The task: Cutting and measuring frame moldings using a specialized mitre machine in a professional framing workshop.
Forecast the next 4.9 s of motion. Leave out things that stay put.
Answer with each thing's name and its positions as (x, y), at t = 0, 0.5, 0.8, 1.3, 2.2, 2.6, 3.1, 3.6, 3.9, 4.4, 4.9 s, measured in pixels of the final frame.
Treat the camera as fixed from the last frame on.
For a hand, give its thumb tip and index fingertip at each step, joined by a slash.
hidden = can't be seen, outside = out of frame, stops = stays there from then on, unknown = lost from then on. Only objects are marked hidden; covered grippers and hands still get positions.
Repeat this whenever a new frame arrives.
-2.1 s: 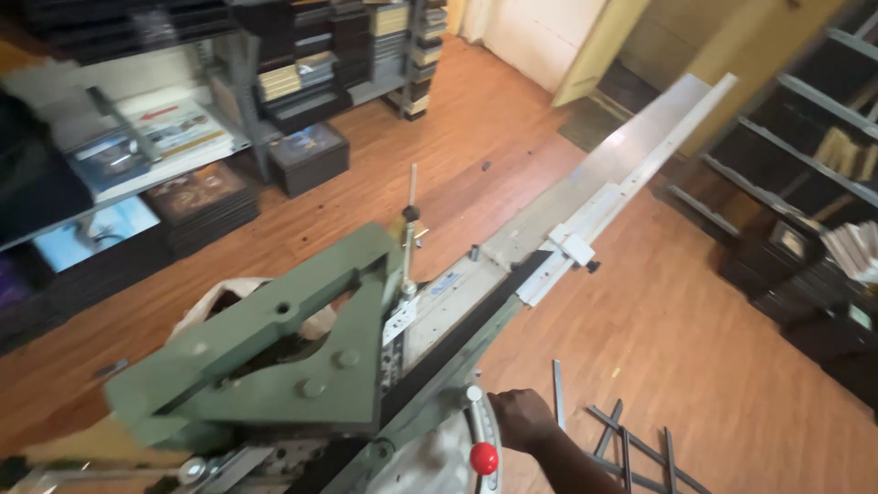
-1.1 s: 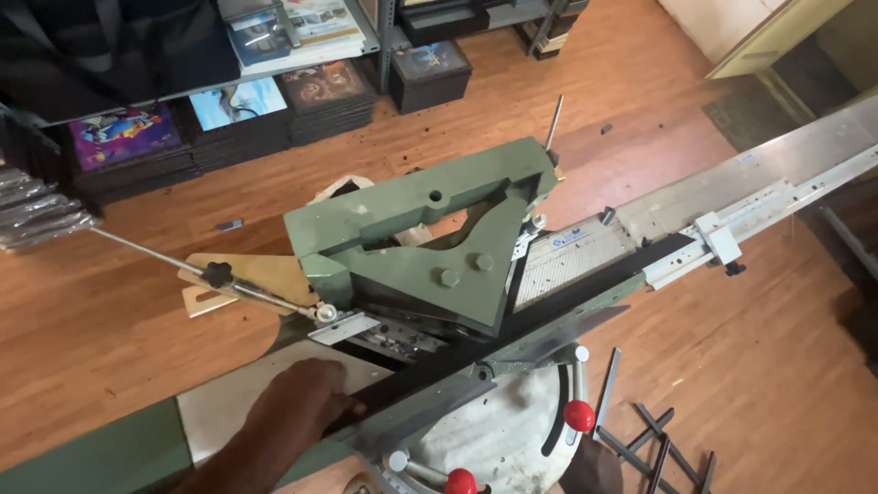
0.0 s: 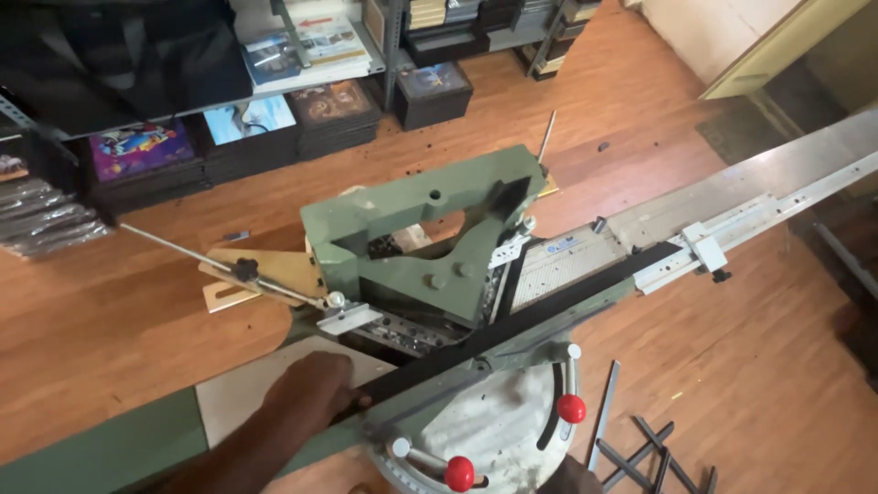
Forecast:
long black frame molding: (418, 370) (416, 370) (415, 366) (408, 377) (390, 379) (372, 381) (341, 396) (393, 375) (428, 361) (408, 353) (410, 343)
short mitred black molding piece: hidden hidden hidden hidden (576, 296) (576, 296) (569, 293) (738, 423) (546, 451) (508, 425) (508, 425)
machine lever with red ball knob: (571, 482) (599, 415) (597, 434) (601, 389) (589, 441) (583, 468) stops
left hand: (366, 400)/(335, 388) (341, 384)/(309, 378) (304, 378)/(278, 372) (361, 375)/(330, 369) (356, 397)/(328, 394) (340, 392)/(321, 381) (312, 414)/(292, 399) (382, 379)/(361, 362) (426, 366)/(433, 350) (349, 382)/(345, 375) (287, 397)/(281, 390)
right hand: (576, 424)/(579, 423) (570, 410)/(572, 402) (568, 417)/(573, 410) (571, 392)/(576, 387) unknown

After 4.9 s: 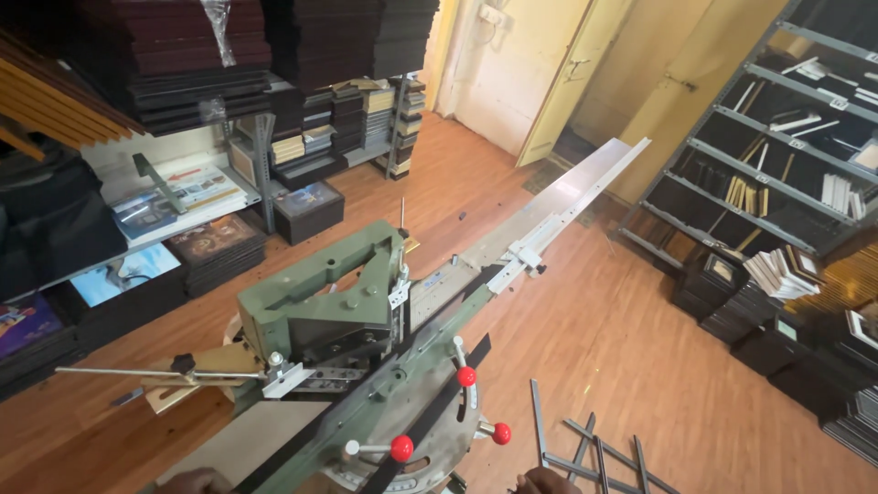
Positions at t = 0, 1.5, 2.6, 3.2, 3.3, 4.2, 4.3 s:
long black frame molding: (343, 405) (334, 425) (333, 431) (334, 429) (335, 426) (333, 433) (335, 433)
machine lever with red ball knob: (501, 434) (506, 424) (503, 404) (499, 439) (505, 421) (508, 408) (507, 391)
left hand: outside (267, 490)/(246, 489) outside/(245, 491) (267, 493)/(244, 488) (268, 493)/(245, 493) stops
right hand: (516, 474)/(523, 479) (485, 429)/(488, 421) (485, 410)/(490, 409) (484, 406)/(489, 401) (487, 412)/(493, 407) (490, 407)/(497, 403) (490, 403)/(493, 399)

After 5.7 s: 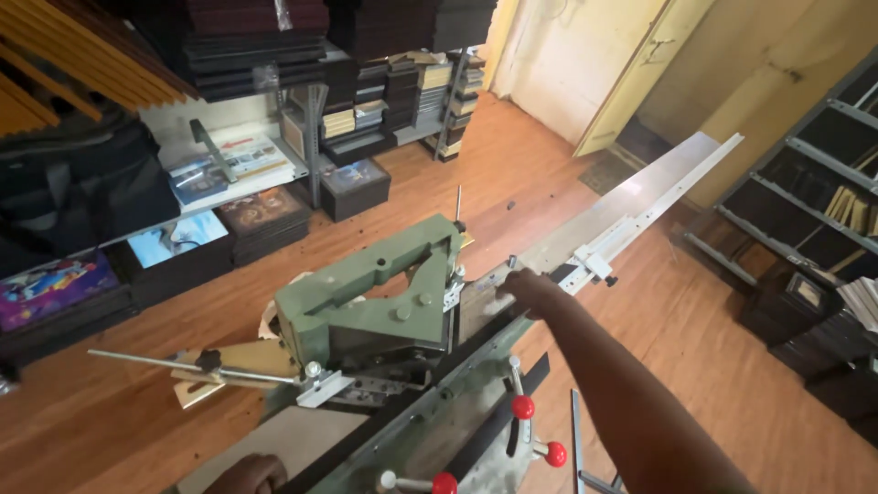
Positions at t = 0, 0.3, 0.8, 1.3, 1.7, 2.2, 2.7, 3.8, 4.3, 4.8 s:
long black frame molding: (357, 439) (354, 448) (360, 438) (363, 431) (390, 409) (378, 424) (374, 432) stops
short mitred black molding piece: (502, 318) (507, 321) (615, 354) (477, 475) (477, 475) (492, 461) stops
machine lever with red ball knob: (556, 453) (556, 453) (556, 453) (556, 453) (556, 453) (556, 453) (556, 456) (549, 492) (559, 422) (562, 461)
left hand: (280, 490)/(277, 479) (285, 491)/(283, 484) (347, 449)/(312, 447) outside/(272, 492) (355, 426)/(356, 418) (315, 481)/(296, 479) stops
right hand: (508, 303)/(496, 287) (509, 327)/(499, 317) (601, 346)/(610, 338) (499, 445)/(505, 463) (518, 443)/(513, 462) (579, 456)/(583, 462) (534, 453)/(540, 455) (531, 467)/(539, 462) (538, 429)/(532, 413) (537, 431)/(540, 419)

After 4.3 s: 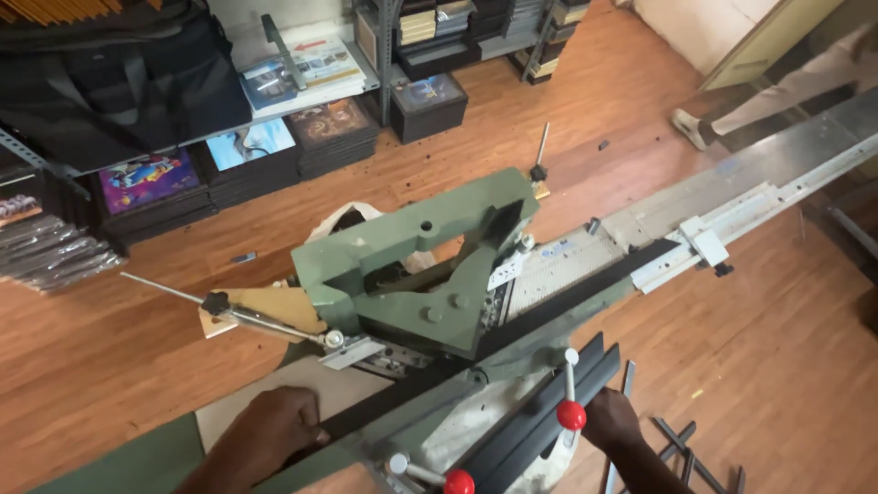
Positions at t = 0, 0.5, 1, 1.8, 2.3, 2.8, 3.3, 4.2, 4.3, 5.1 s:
long black frame molding: (391, 398) (386, 396) (366, 402) (348, 413) (326, 421) (370, 395) (361, 405) (397, 380) (396, 384) (384, 396)
short mitred black molding piece: hidden hidden (577, 290) (577, 290) (560, 301) (762, 347) (504, 456) hidden hidden hidden
machine lever with red ball knob: (605, 416) (597, 458) (610, 397) (592, 472) (592, 472) (592, 472) (592, 472) (592, 472) (592, 472) (595, 447)
left hand: (326, 438)/(303, 431) (323, 433)/(302, 426) (327, 430)/(303, 419) (301, 436)/(279, 433) (257, 464)/(256, 445) (342, 425)/(326, 414) (272, 455)/(258, 446) (321, 429)/(312, 417) (320, 428)/(312, 422) (317, 439)/(297, 429)
right hand: (579, 414)/(575, 394) (576, 414)/(583, 401) (575, 387)/(579, 369) (644, 316)/(639, 306) (566, 305)/(559, 291) (744, 348)/(741, 334) (539, 446)/(541, 449) outside outside (561, 431)/(575, 428)

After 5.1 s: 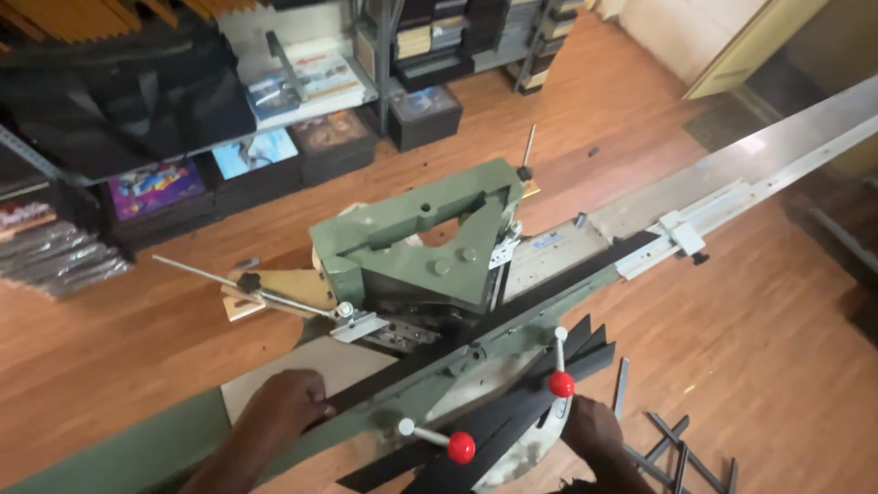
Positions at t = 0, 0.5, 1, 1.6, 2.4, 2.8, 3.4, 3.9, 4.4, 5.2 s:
long black frame molding: (391, 375) (394, 375) (395, 374) (385, 381) (385, 386) (380, 387) (378, 373) (365, 384) (348, 394) (380, 377)
short mitred black molding piece: hidden hidden hidden hidden hidden (564, 279) (564, 279) (564, 277) (556, 284) (560, 462)
machine lever with red ball knob: (587, 423) (589, 418) (576, 454) (595, 395) (603, 381) (601, 382) (581, 437) (586, 449) stops
left hand: (330, 413)/(311, 405) (329, 415)/(310, 408) (332, 414)/(312, 406) (330, 418)/(309, 409) (331, 420)/(309, 412) (328, 419)/(312, 405) (329, 405)/(314, 396) (314, 412)/(322, 400) (287, 414)/(283, 414) (341, 395)/(325, 388)
right hand: (555, 409)/(568, 406) (554, 414)/(565, 405) (557, 413)/(568, 406) (561, 388)/(561, 374) (561, 377)/(563, 357) (560, 371)/(565, 351) (558, 432)/(569, 426) (555, 277)/(551, 258) (553, 297)/(546, 285) (600, 432)/(596, 437)

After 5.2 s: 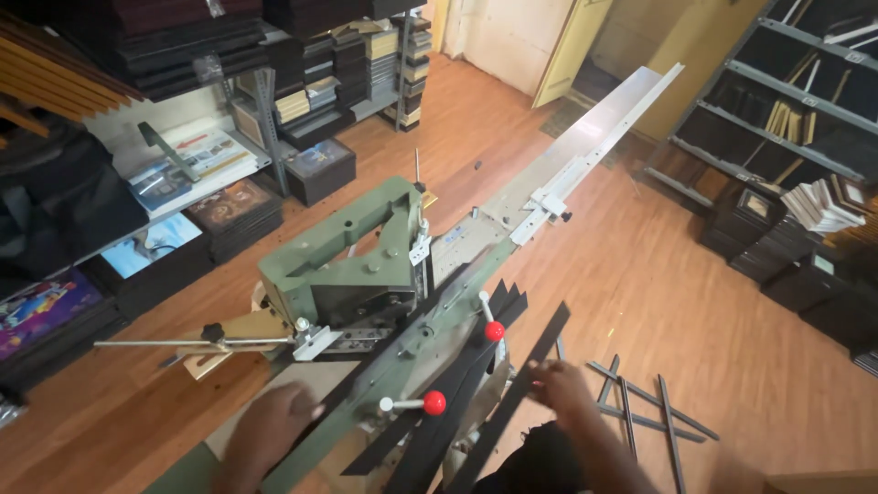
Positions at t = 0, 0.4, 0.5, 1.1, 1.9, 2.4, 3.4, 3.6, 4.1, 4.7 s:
long black frame molding: (350, 384) (350, 383) (360, 369) (382, 348) (368, 359) (367, 363) (359, 386) stops
short mitred black molding piece: (514, 398) (468, 391) (468, 389) (468, 375) stops
machine lever with red ball knob: (531, 381) (531, 381) (531, 381) (531, 381) (531, 381) (531, 381) (528, 368) (530, 378) (534, 359) (530, 395)
left hand: (320, 410)/(303, 411) (294, 431)/(299, 421) (323, 408)/(322, 398) (338, 397)/(338, 389) (308, 407)/(300, 401) (319, 417)/(304, 415) (319, 427)/(301, 428) (319, 428)/(303, 425) (320, 437)/(304, 426) (319, 424)/(306, 425)
right hand: (536, 362)/(535, 370) (483, 356)/(483, 357) (478, 351)/(484, 360) (541, 394)/(540, 400) (540, 416)/(544, 421) (541, 386)/(546, 379) (498, 382)/(512, 367) (499, 377)/(512, 365) (514, 365)/(518, 361) (507, 392)/(515, 386)

